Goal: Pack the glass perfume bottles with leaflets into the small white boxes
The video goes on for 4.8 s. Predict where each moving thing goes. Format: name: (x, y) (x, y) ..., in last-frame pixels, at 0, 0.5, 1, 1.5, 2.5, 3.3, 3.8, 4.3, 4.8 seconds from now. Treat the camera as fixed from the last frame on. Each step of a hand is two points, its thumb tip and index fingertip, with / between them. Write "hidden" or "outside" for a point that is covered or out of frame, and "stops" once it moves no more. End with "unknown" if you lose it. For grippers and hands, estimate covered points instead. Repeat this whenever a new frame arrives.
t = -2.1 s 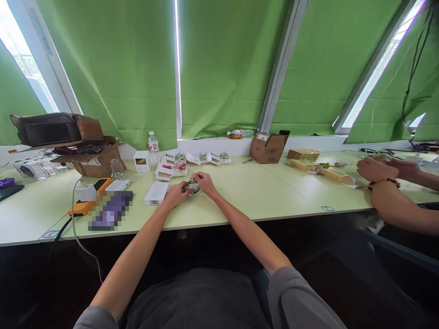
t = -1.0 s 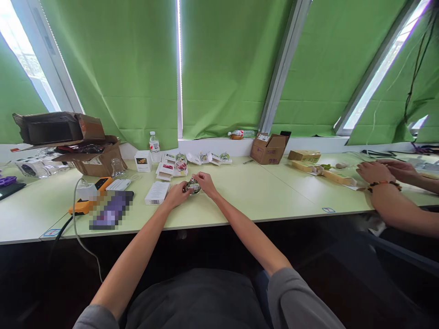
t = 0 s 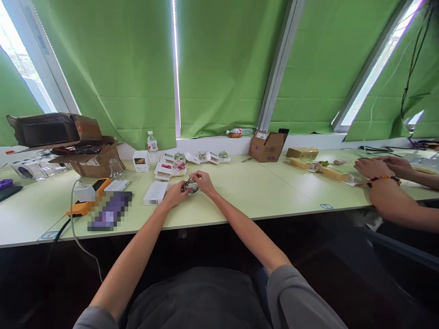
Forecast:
small silver bottle cap: hidden hidden hidden hidden hidden (208, 183) (207, 181) (206, 179) (202, 176)
left hand: (191, 188)/(188, 188) (191, 189)/(189, 187) (191, 189)/(189, 187) (191, 188)/(189, 187) (192, 188)/(188, 189) (192, 189)/(189, 185) (195, 191)/(190, 180) stops
right hand: (192, 175)/(191, 179) (191, 175)/(192, 178) (192, 176)/(191, 179) (191, 177)/(194, 180) (190, 177)/(195, 181) (208, 169)/(207, 171) (203, 181)/(207, 180) (204, 182)/(204, 178) (200, 175)/(201, 174)

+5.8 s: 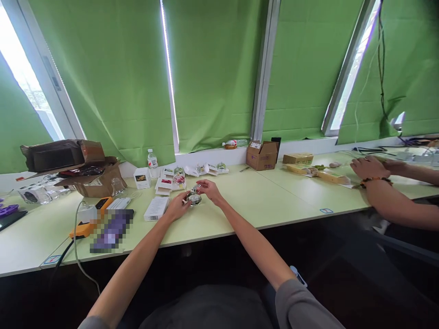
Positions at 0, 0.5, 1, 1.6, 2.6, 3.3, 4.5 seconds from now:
left hand: (191, 202)/(192, 193) (191, 202)/(192, 194) (191, 202)/(191, 194) (191, 202)/(192, 191) (194, 201)/(191, 184) stops

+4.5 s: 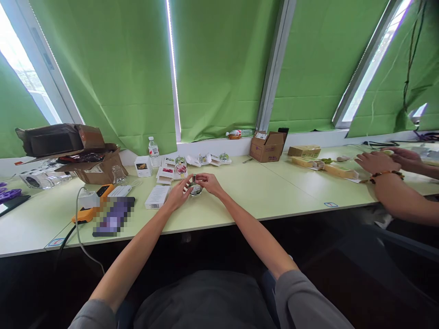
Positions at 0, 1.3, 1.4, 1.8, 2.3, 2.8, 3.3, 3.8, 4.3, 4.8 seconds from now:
round glass perfume bottle: (196, 189) (195, 189) (195, 189) (195, 190) (195, 190) (195, 190) (196, 188) (201, 183) (202, 181) (203, 179)
small silver bottle cap: (193, 180) (194, 180) (194, 180) (194, 181) (194, 180) (194, 180) (195, 179) (202, 175) (203, 173) (204, 173)
small white perfume box: (158, 196) (158, 196) (158, 196) (158, 196) (158, 196) (158, 196) (158, 196) (158, 196) (167, 196) (174, 193)
left hand: (192, 188)/(192, 175) (192, 188)/(193, 175) (192, 188)/(193, 175) (192, 188)/(193, 176) (192, 188)/(193, 176) (192, 188)/(193, 176) (191, 187)/(191, 177) (171, 176)/(172, 175) (170, 190)/(156, 182) (174, 194)/(162, 179)
right hand: (196, 183)/(194, 178) (196, 184)/(195, 179) (196, 183)/(195, 179) (196, 184)/(195, 179) (196, 184)/(195, 179) (195, 183)/(193, 180) (195, 187)/(195, 181) (202, 183)/(203, 177) (205, 181)/(206, 174) (195, 182)/(198, 186)

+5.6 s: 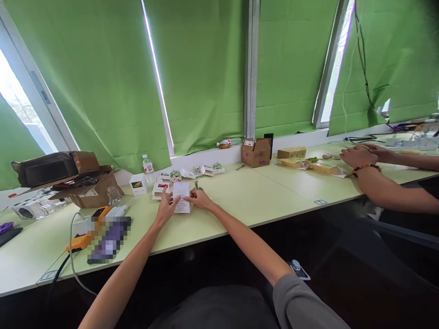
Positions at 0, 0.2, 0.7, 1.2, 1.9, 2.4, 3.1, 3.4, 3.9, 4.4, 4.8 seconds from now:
left hand: (179, 197)/(167, 186) (178, 197)/(171, 187) (179, 198)/(169, 186) (179, 198)/(173, 188) (179, 199)/(176, 194) stops
right hand: (184, 199)/(186, 199) (184, 200)/(185, 195) (185, 201)/(185, 196) (185, 201)/(185, 197) (185, 202)/(186, 198) (188, 194)/(187, 197) (196, 194)/(198, 185) (197, 194)/(198, 188) (196, 195)/(198, 190) (195, 195)/(196, 190) (191, 192)/(192, 187)

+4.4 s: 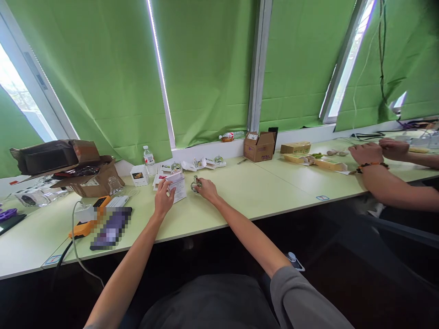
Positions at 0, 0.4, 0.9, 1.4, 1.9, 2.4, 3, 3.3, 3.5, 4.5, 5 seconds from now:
round glass perfume bottle: (195, 186) (193, 182) (193, 180) (190, 182) (188, 182) (185, 184) (184, 186) (183, 186) (183, 186) (182, 191) (184, 184)
left hand: (175, 189)/(174, 184) (174, 189)/(174, 185) (175, 191)/(179, 187) (176, 193)/(181, 188) (180, 194)/(185, 190) (180, 195)/(182, 190) (180, 195)/(176, 183) (180, 195)/(175, 182) (180, 195)/(174, 180) (181, 197)/(180, 189) (182, 194)/(181, 184)
right hand: (196, 188)/(197, 183) (193, 185)/(193, 179) (192, 182)/(194, 176) (189, 185)/(192, 177) (189, 186)/(191, 178) (189, 188)/(189, 179) (187, 191)/(185, 181) (186, 192)/(185, 182) (186, 192)/(184, 182) (183, 195)/(182, 187) (186, 190)/(185, 181)

